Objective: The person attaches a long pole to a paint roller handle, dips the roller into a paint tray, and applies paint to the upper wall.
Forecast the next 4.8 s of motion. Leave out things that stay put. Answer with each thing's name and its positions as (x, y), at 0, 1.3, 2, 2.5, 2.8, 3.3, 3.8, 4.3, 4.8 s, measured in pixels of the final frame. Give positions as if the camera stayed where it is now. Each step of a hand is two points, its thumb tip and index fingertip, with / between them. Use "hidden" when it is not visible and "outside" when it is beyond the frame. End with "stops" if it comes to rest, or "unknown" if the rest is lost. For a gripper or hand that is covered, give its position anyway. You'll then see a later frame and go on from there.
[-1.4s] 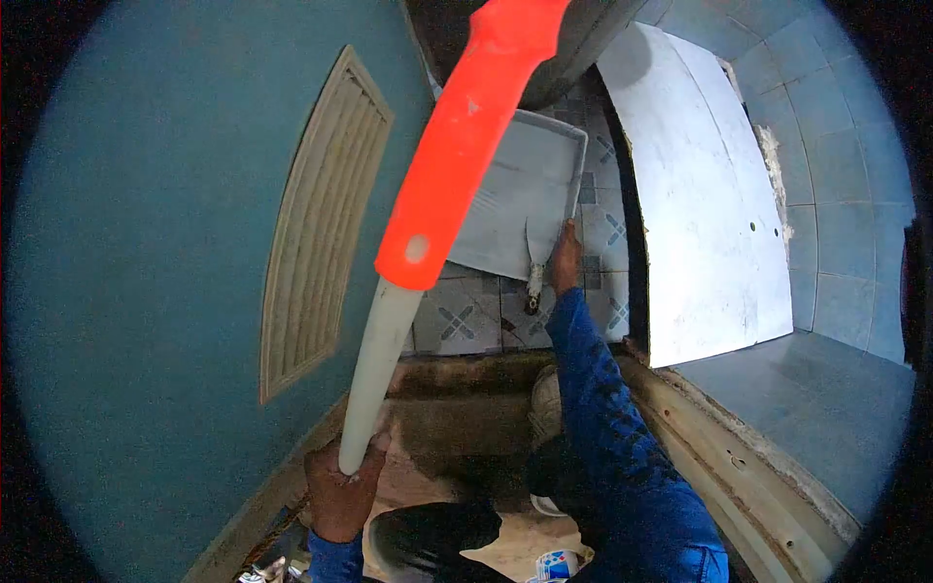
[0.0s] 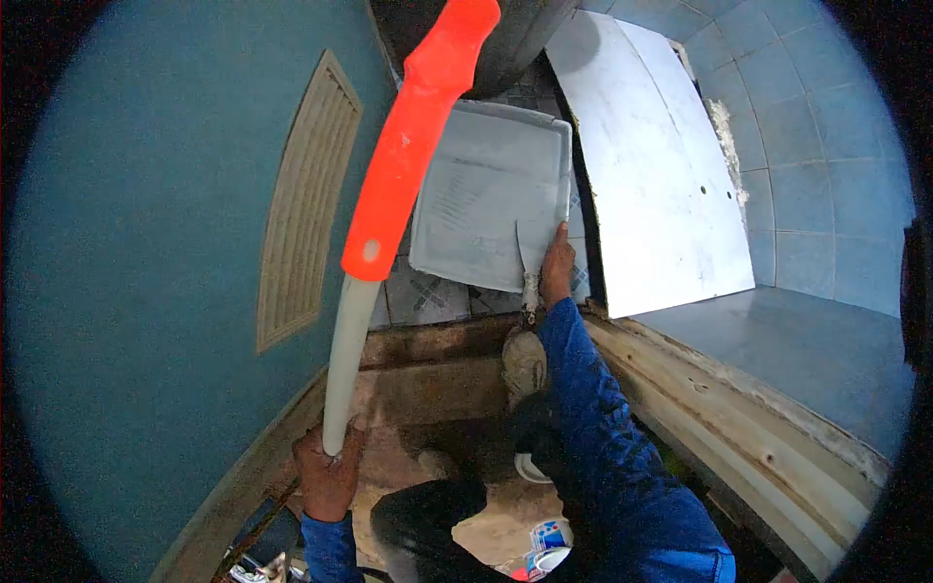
paint roller with orange handle on long white pole: (370, 254) (109, 282) (282, 185) (488, 296) (528, 316) (546, 290) (578, 280) (609, 282) (619, 283)
white paint tray: (490, 197) (804, 83) hidden outside outside outside outside outside outside
paint-covered putty knife: (529, 274) (836, 353) outside outside outside outside outside outside outside
right hand: (560, 227)/(554, 235) (831, 223)/(785, 289) outside outside outside outside outside outside outside

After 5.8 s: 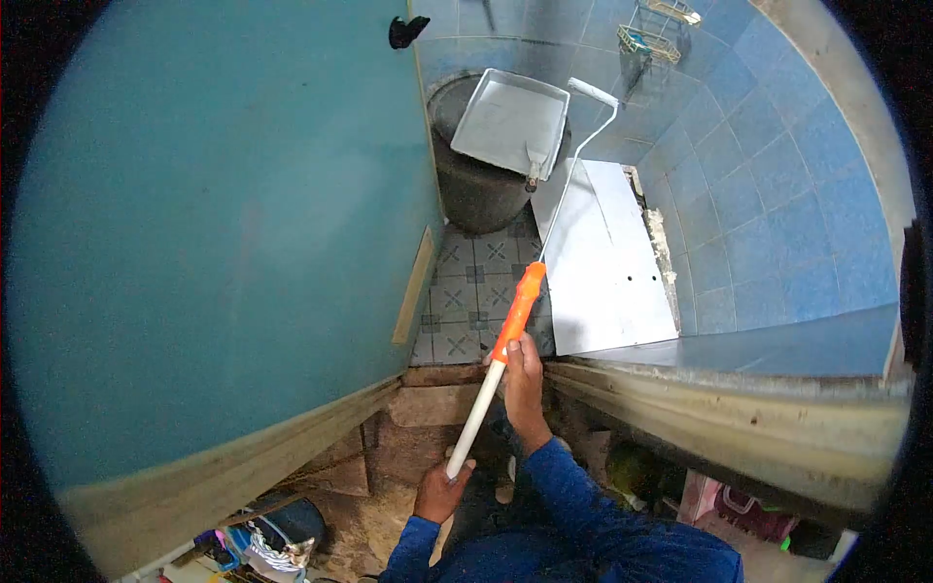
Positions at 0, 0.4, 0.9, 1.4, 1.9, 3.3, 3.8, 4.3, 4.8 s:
paint roller with orange handle on long white pole: (507, 341) (506, 381) (448, 404) (389, 424) (382, 459) (372, 503) stops
left hand: (473, 465)/(461, 479) (462, 508)/(450, 498) unknown
right hand: (514, 342)/(503, 338) (511, 382)/(501, 380) unknown

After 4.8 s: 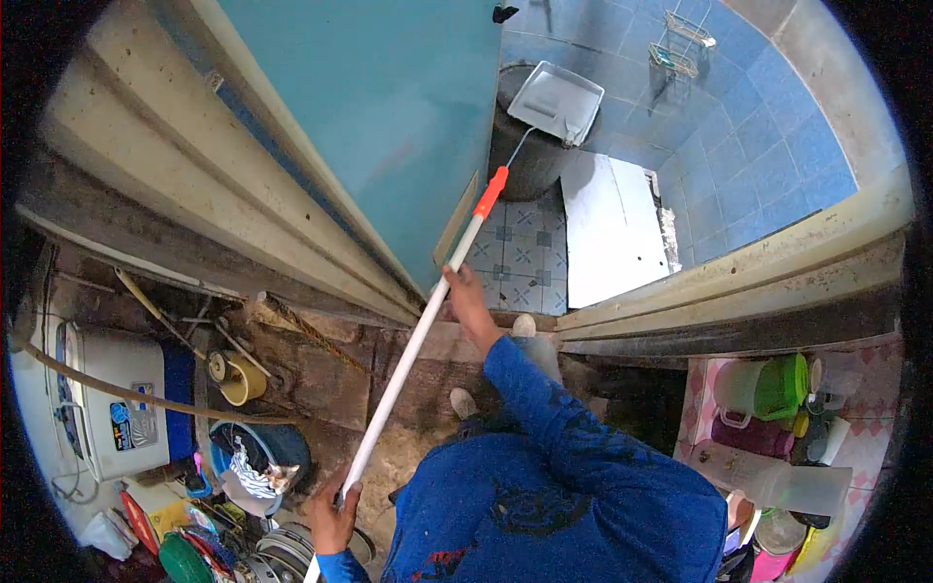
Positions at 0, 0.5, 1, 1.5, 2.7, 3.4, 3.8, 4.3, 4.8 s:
left hand: (357, 488)/(346, 472) (369, 455)/(360, 435) (376, 431)/(367, 407) (391, 415)/(383, 389) (370, 454)/(363, 434) (347, 487)/(337, 469) (361, 452)/(353, 431) (368, 441)/(359, 421) (361, 489)/(352, 477)
right hand: (446, 268)/(447, 270) (460, 242)/(457, 247) (478, 209)/(473, 217) (486, 200)/(481, 207) (459, 240)/(457, 245) (447, 263)/(445, 269) (457, 239)/(457, 246) (460, 229)/(459, 237) (439, 287)/(440, 290)

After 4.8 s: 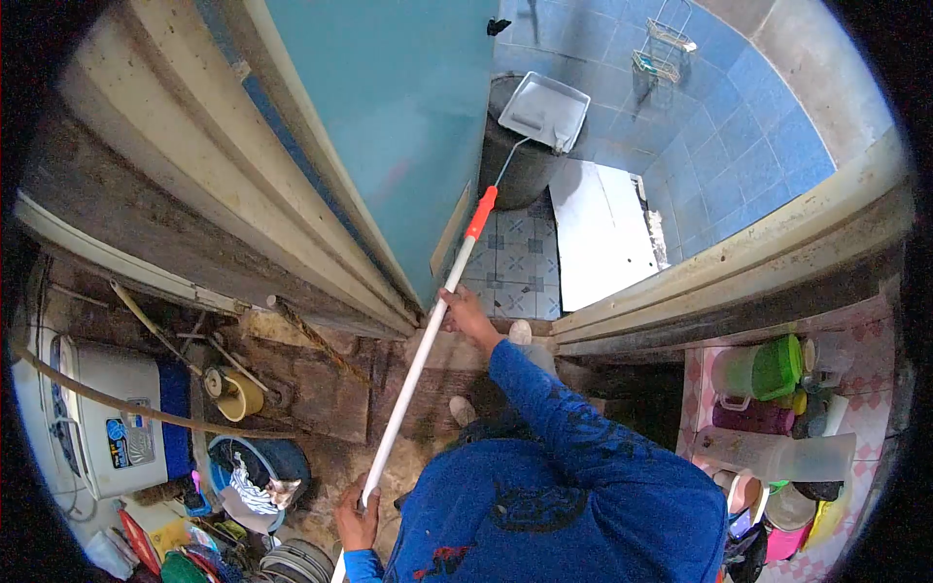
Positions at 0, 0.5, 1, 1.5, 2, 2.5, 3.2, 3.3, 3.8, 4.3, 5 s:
paint roller with orange handle on long white pole: (424, 350) (468, 293) (604, 102) outside (819, 40) (828, 82) hidden hidden hidden hidden hidden
left hand: (374, 494)/(363, 482) (398, 472)/(390, 463) (473, 339)/(463, 324) (673, 85)/(658, 76) (810, 50)/(803, 51) unknown
right hand: (442, 291)/(442, 295) (478, 253)/(478, 258) (619, 67)/(611, 61) (721, 64)/(716, 62) (680, 167)/(704, 166) (655, 200)/(671, 203) (691, 183)/(701, 191) (700, 179)/(707, 188) (706, 172)/(717, 182) (705, 182)/(706, 189) (765, 114)/(757, 120)

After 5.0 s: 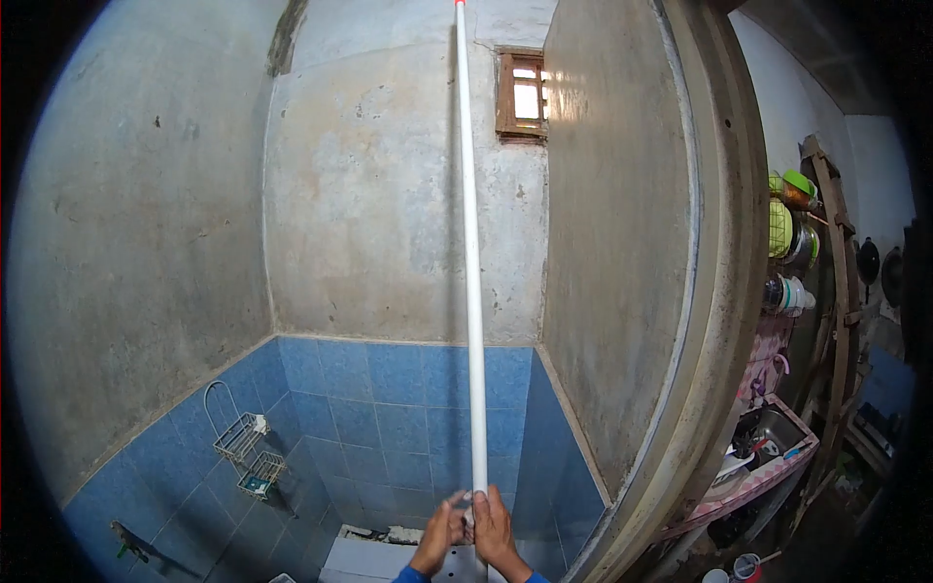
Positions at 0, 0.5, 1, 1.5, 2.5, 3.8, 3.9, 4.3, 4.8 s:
paint roller with orange handle on long white pole: (474, 284) (469, 280) (457, 273) (450, 275) (437, 278) (455, 296) (456, 297) (439, 297) (420, 290)
left hand: (444, 503)/(465, 497) (464, 517)/(483, 526) (455, 474)/(481, 482) (446, 454)/(473, 464) (430, 470)/(454, 478) unknown
right hand: (479, 495)/(469, 499) (470, 418)/(463, 438) (456, 350)/(451, 373) (449, 327)/(443, 355) (431, 350)/(425, 375) unknown

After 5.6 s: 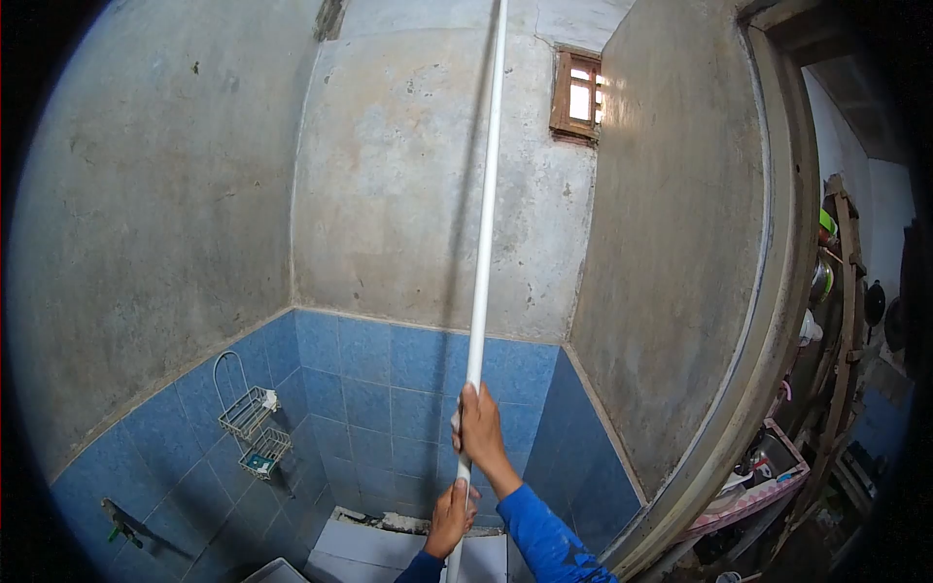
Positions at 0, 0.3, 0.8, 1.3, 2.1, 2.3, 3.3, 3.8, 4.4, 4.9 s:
paint roller with orange handle on long white pole: (483, 274) (477, 281) (487, 287) (487, 289) (467, 265) (465, 264) (449, 259) (445, 267) (440, 278) (437, 243)
left hand: (459, 481)/(476, 498) (459, 535)/(459, 538) (456, 576)/(460, 581) (465, 559)/(470, 565) (447, 455)/(460, 468) (445, 444)/(458, 457) (428, 539)/(438, 549) unknown
right hand: (468, 386)/(463, 406) (456, 459)/(453, 472) (460, 542)/(455, 539) (465, 490)/(461, 499) (460, 328)/(447, 345) (458, 311)/(445, 330) (432, 439)/(423, 444) unknown

